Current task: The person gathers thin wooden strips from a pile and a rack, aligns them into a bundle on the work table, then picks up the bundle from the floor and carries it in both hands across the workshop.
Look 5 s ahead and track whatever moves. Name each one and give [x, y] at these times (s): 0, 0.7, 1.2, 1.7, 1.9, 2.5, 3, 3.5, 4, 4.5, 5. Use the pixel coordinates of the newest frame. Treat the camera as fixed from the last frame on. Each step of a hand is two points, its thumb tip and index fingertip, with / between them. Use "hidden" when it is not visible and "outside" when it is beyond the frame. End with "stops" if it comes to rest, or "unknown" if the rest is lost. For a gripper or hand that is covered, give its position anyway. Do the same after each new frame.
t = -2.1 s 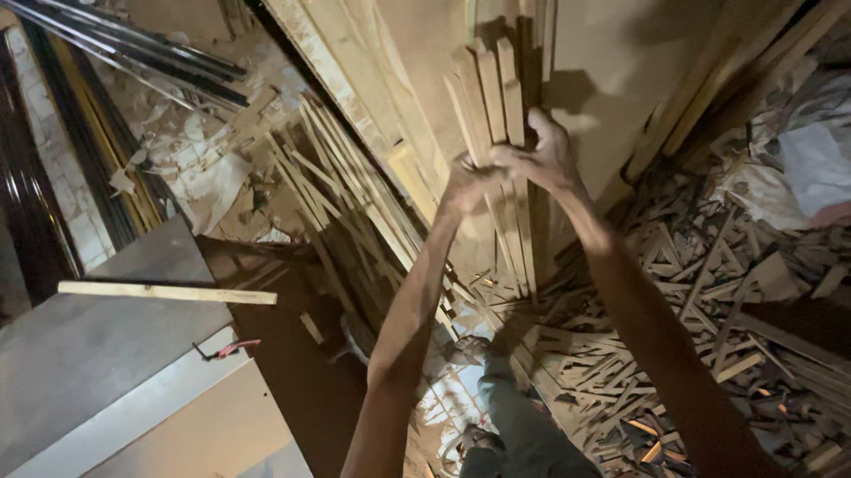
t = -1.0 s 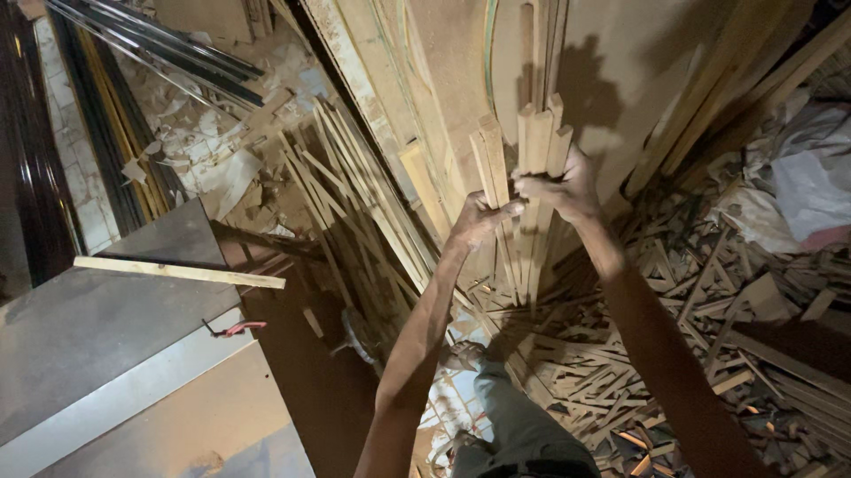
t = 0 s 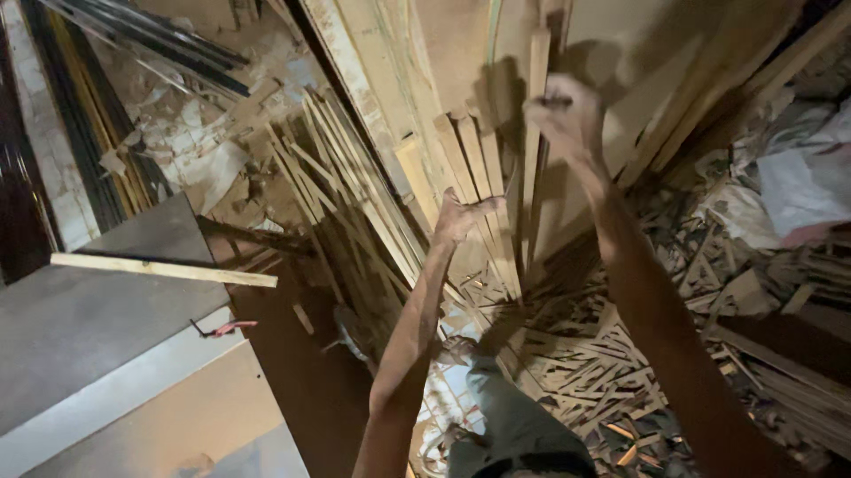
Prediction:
bundle of long wooden strips: [484, 202] [475, 258] [326, 375] outside outside outside outside outside outside outside outside
left hand: [501, 199]/[492, 185] [488, 260]/[472, 235] [425, 458]/[347, 425] outside outside outside outside outside outside outside outside
right hand: [531, 98]/[538, 88] [478, 312]/[452, 266] [298, 462]/[201, 395] unknown

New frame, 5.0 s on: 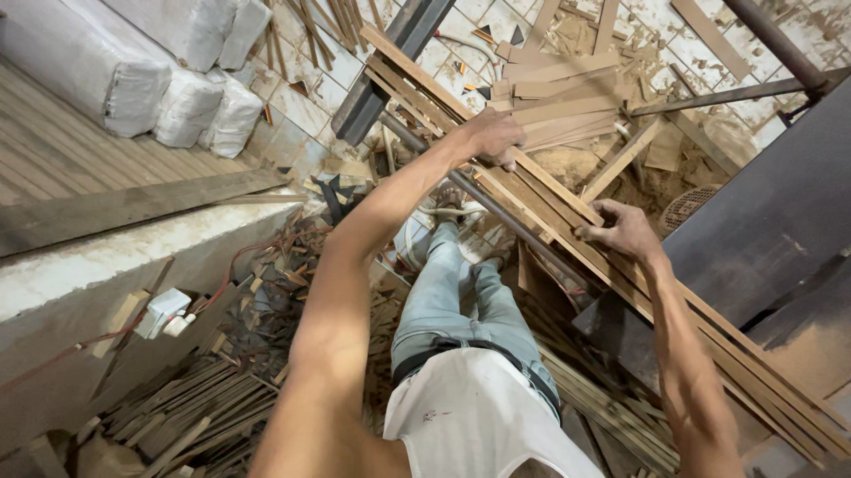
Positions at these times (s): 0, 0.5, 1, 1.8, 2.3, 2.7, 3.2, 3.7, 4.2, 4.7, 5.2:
left hand: [514, 173]/[513, 150] [508, 175]/[512, 147] [555, 146]/[536, 142] [534, 160]/[537, 151] [559, 150]/[556, 132] [497, 156]/[520, 143] [516, 140]/[521, 139] [500, 158]/[502, 144] [485, 168]/[492, 156] [493, 165]/[502, 150] [443, 138]/[452, 129]
right hand: [581, 230]/[588, 215] [590, 222]/[586, 222] [598, 228]/[603, 202] [599, 215]/[594, 208] [600, 208]/[620, 187] [581, 233]/[580, 228] [595, 223]/[594, 216] [565, 237]/[571, 222] [565, 239]/[576, 226] [562, 236]/[572, 218] [569, 247]/[586, 237]

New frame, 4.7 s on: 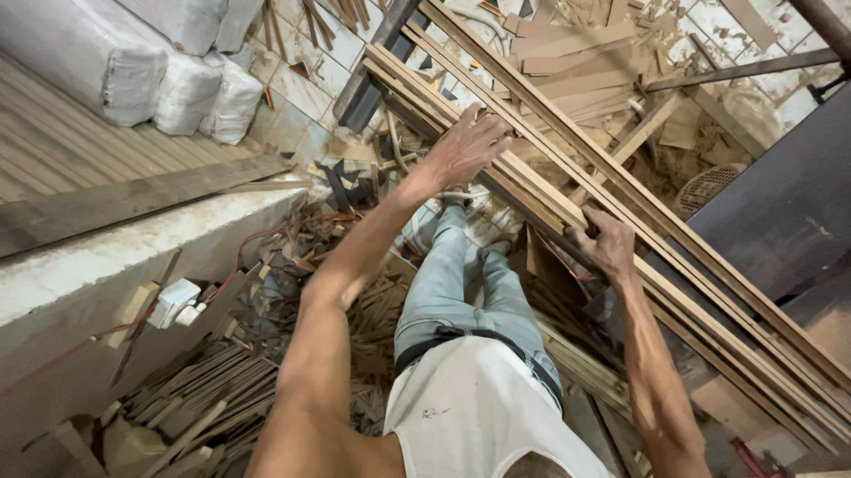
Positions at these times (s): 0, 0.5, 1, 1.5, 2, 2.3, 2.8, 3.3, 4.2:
bundle of long wooden strips: [578, 199] [586, 201] [585, 204] [590, 201] [595, 197] [592, 196] [578, 184] [569, 181] [567, 179]
left hand: [500, 149]/[510, 134] [448, 122]/[457, 113] [459, 115]/[462, 112] [467, 104]/[469, 102] [479, 81]/[473, 80] [482, 76]/[476, 75] [488, 72]/[469, 61] [483, 65]/[474, 58] [433, 52]/[432, 54]
right hand: [572, 223]/[583, 203] [579, 234]/[597, 223] [578, 227]/[588, 205] [580, 218]/[584, 198] [572, 194]/[577, 185] [564, 129]/[569, 112] [558, 141]/[556, 137] [560, 143]/[555, 138] [532, 152]/[529, 148]

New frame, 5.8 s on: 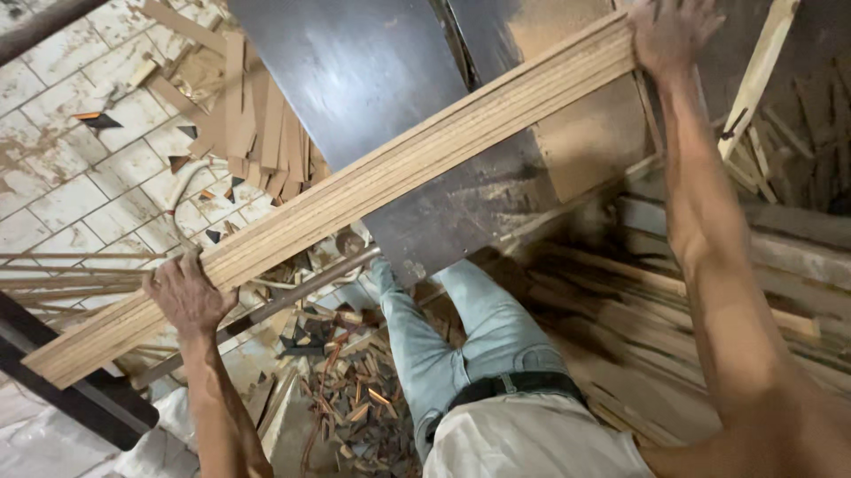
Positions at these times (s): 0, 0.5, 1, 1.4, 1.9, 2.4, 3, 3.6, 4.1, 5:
bundle of long wooden strips: [379, 179] [387, 174] [405, 157] [415, 150] [405, 152] [413, 151] [403, 128] [367, 119] [270, 222] [229, 333]
bunch of short wooden offcuts: hidden hidden hidden hidden hidden hidden hidden hidden [597, 16] [550, 30]
left hand: [239, 274]/[199, 239] [229, 265]/[190, 242] [448, 164]/[404, 113] [441, 168]/[399, 120] [436, 167]/[403, 120] [390, 192]/[355, 155] [377, 172]/[341, 131] [361, 154]/[325, 112] [391, 207]/[364, 163] [422, 355]/[378, 300]

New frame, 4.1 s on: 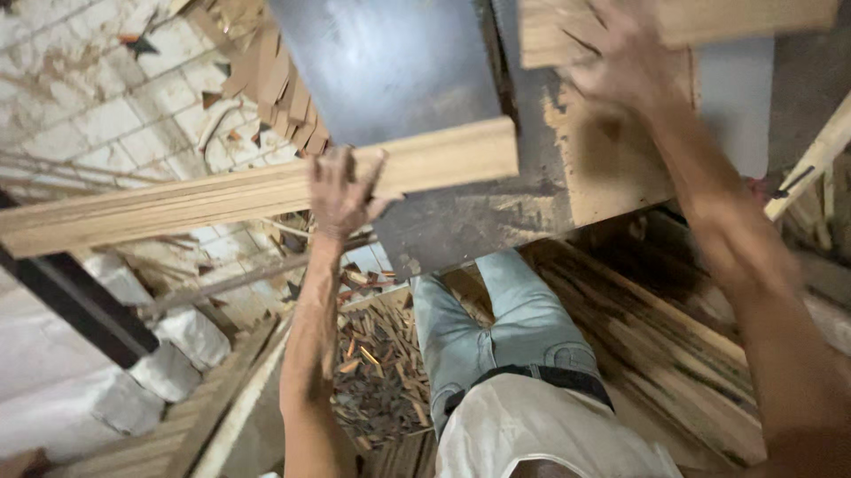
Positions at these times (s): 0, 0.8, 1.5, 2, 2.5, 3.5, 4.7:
bundle of long wooden strips: [279, 189] [226, 291] [15, 356] hidden hidden hidden hidden
bunch of short wooden offcuts: [672, 20] [612, 28] [612, 28] [612, 28] [623, 43] [507, 208] [535, 246]
left hand: [401, 194]/[381, 144] [402, 353]/[367, 293] [266, 420]/[239, 424] [309, 343]/[293, 331] [418, 310]/[416, 287] [509, 210]/[505, 179] [335, 288]/[357, 290]
right hand: [556, 59]/[578, 2] [510, 311]/[481, 256] [165, 378]/[146, 348] [554, 171]/[566, 123] [617, 76]/outside [529, 209]/[512, 197] [514, 254]/[518, 232]

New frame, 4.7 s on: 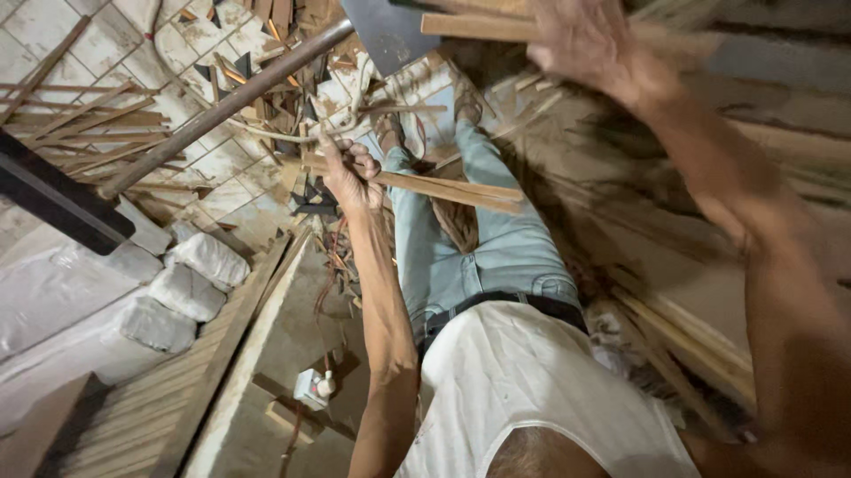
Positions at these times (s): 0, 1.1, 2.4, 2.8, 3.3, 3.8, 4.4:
bunch of short wooden offcuts: [558, 33] [470, 112] [553, 297] [609, 306] hidden hidden hidden
few long thin wooden strips: hidden hidden hidden [736, 261] [754, 287] [766, 285] [747, 270]
left hand: [320, 142]/[347, 145] [434, 124]/[427, 103] [538, 206]/[562, 192] [619, 162]/[650, 154] [645, 251]/[663, 250] [807, 287]/outside [763, 299]/[769, 292]
right hand: [531, 51]/[534, 15] [467, 88]/[471, 90] [574, 287]/[571, 281] [662, 306]/[658, 302] [817, 290]/[825, 301] outside [757, 279]/[762, 270]

